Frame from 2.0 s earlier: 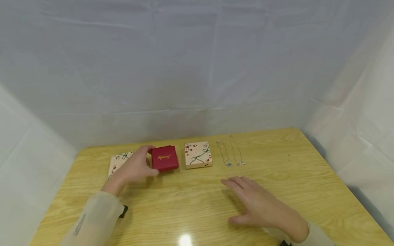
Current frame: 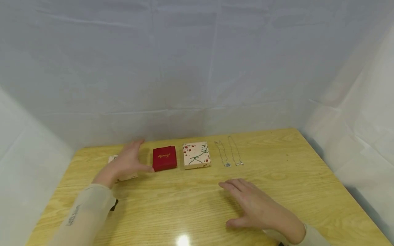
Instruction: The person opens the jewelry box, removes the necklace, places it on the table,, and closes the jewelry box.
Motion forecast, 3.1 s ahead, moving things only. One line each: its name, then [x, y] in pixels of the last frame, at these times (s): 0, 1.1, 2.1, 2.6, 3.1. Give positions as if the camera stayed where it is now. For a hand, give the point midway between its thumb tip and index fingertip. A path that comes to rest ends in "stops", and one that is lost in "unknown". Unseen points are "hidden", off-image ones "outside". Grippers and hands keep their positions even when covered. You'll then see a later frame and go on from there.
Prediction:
cream floral box lid: [122, 168] [126, 165] [126, 162] [137, 164] [165, 175]
left hand: [147, 152] [121, 164] [120, 162] [130, 165] [154, 174]

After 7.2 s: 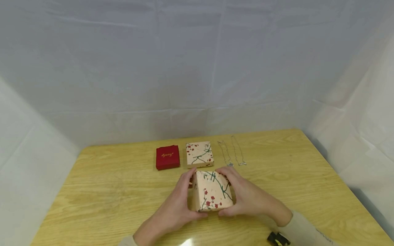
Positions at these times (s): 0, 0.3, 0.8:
cream floral box lid: [214, 190] [216, 189] [222, 188]
right hand: [211, 189] [212, 188] [219, 185]

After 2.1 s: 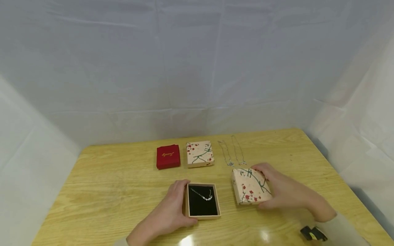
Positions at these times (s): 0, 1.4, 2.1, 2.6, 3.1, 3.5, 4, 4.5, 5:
cream floral box lid: [252, 186] [268, 193] stops
silver beaded necklace: [207, 199] [208, 202] [208, 202] [208, 202] [208, 202] [208, 202] [208, 202] [207, 202] [207, 207]
right hand: [247, 184] [265, 190] [245, 178] [216, 186] [208, 191] stops

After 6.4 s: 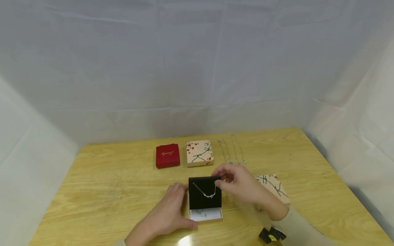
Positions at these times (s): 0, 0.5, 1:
left hand: [190, 202] [190, 189] [190, 185]

